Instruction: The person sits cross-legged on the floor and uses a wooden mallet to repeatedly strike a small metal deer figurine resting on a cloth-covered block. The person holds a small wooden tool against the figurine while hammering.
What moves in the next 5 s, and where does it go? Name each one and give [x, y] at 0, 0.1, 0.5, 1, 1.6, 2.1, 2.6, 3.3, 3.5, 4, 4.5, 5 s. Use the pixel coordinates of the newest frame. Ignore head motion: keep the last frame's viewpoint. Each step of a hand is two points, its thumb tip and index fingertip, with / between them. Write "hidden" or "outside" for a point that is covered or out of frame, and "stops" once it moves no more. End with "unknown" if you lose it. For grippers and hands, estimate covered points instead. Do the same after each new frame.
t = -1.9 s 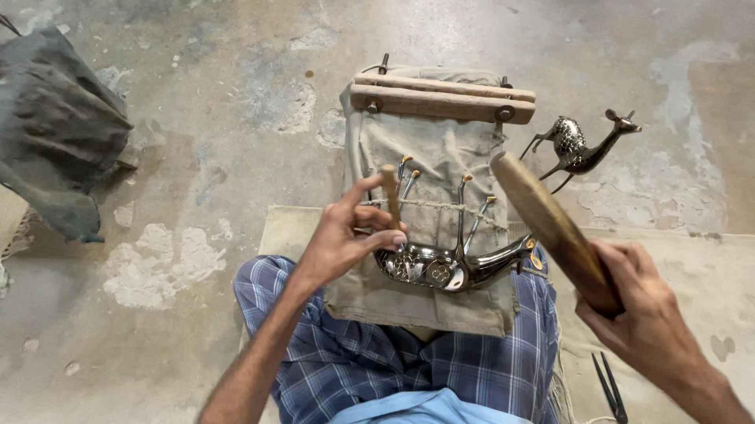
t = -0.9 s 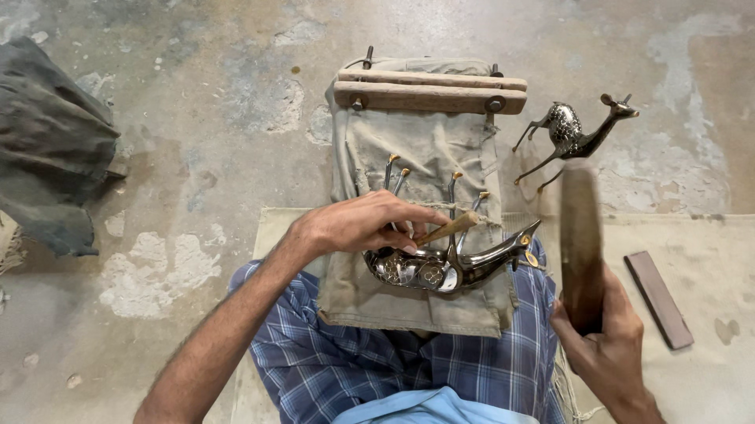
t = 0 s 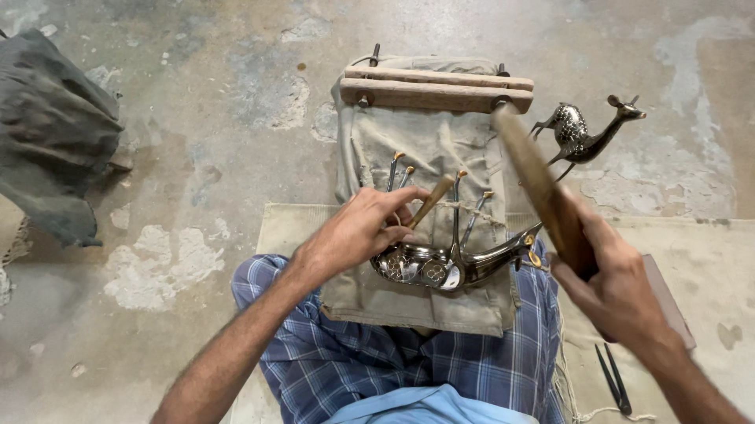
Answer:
long wooden mallet: [554, 212] [535, 218] [503, 121] [480, 114] [483, 132] [463, 117] [453, 113] [457, 135] [492, 155] [534, 250] [556, 245] [550, 199]
small wooden-handled chisel: [426, 208] [421, 204] [394, 195] [371, 203] [359, 210] [355, 217] [358, 221] [387, 204] [420, 213] [439, 230] [437, 225] [427, 209]
left hand: [411, 234]/[427, 196] [409, 232]/[423, 192] [399, 227]/[388, 188] [389, 229]/[365, 196] [384, 229]/[359, 208] [378, 231]/[348, 209] [382, 232]/[350, 214] [395, 231]/[386, 194] [403, 240]/[421, 203] [411, 253]/[442, 222] [414, 248]/[440, 216] [410, 238]/[425, 204]
right hand: [551, 269]/[568, 201] [552, 252]/[550, 187] [525, 162]/[507, 116] [509, 121]/[436, 89] [485, 128]/[426, 119] [477, 115]/[404, 108] [464, 103]/[386, 116] [474, 148]/[463, 109] [503, 201]/[512, 142] [550, 290]/[571, 236] [544, 282]/[569, 222] [549, 249]/[552, 182]

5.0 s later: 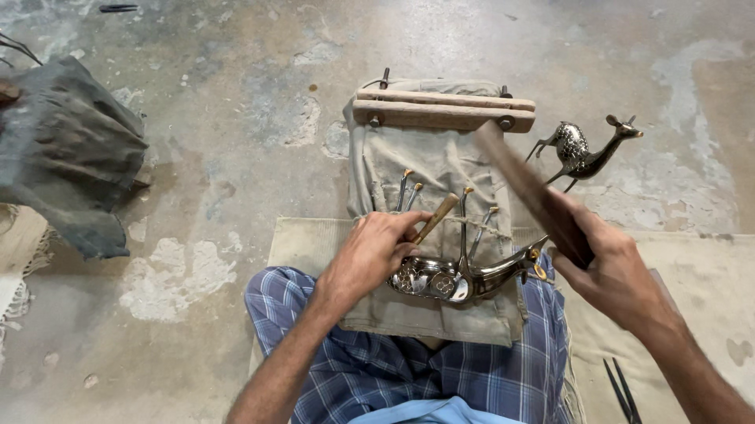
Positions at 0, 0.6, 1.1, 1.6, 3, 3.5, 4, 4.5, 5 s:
long wooden mallet: [552, 214] [530, 176] [536, 177] [550, 284] [535, 343] [541, 359] [555, 327] [529, 307] [573, 285]
small wooden-handled chisel: [432, 223] [411, 212] [400, 213] [451, 242] [454, 268] [451, 288] [413, 219] [433, 242] [438, 255]
left hand: [415, 251]/[429, 218] [410, 240]/[407, 207] [406, 244]/[396, 211] [426, 261]/[451, 236] [420, 275]/[456, 261] [408, 279]/[451, 273] [407, 251]/[417, 211] [412, 264]/[439, 231] [407, 268]/[443, 248]
right hand: [552, 264]/[553, 198] [534, 203]/[506, 150] [545, 192]/[504, 144] [550, 345]/[560, 290] [514, 367]/[548, 339] [527, 371]/[563, 356] [540, 363]/[567, 327] [539, 346]/[544, 292] [554, 323]/[572, 271]

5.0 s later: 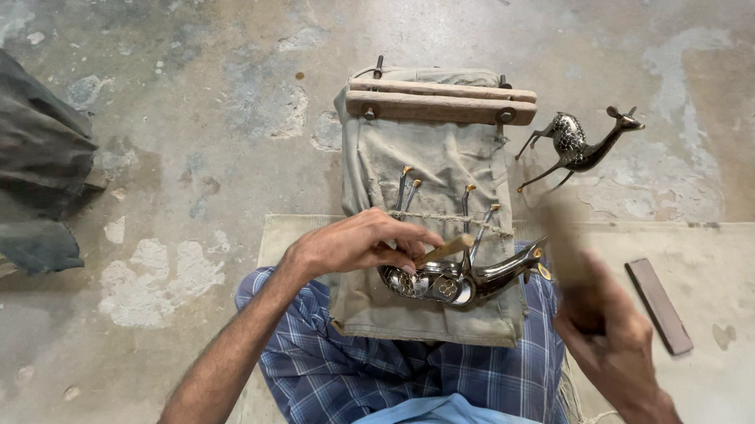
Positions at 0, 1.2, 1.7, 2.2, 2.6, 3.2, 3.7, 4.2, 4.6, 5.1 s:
long wooden mallet: [574, 277] [536, 274] [538, 253] [555, 173] [533, 167] [518, 147] [531, 164] [557, 254] [543, 281] [569, 261]
small wooden-handled chisel: [440, 252] [442, 254] [430, 235] [412, 223] [395, 219] [371, 223] [372, 218] [434, 225] [449, 230] [449, 234]
left hand: [408, 266]/[445, 244] [407, 274]/[443, 250] [409, 263]/[434, 228] [405, 254]/[411, 213] [401, 256]/[393, 214] [388, 252]/[371, 214] [391, 246]/[376, 208] [420, 256]/[435, 216] [429, 260]/[454, 222] [427, 260]/[453, 226]
right hand: [555, 314]/[574, 263] [552, 303]/[568, 254] [555, 295]/[558, 233] [563, 233]/[551, 167] [547, 187]/[513, 139] [517, 156]/[455, 131] [542, 182]/[489, 142] [553, 303]/[573, 253] [545, 323]/[551, 263] [552, 314]/[574, 254]

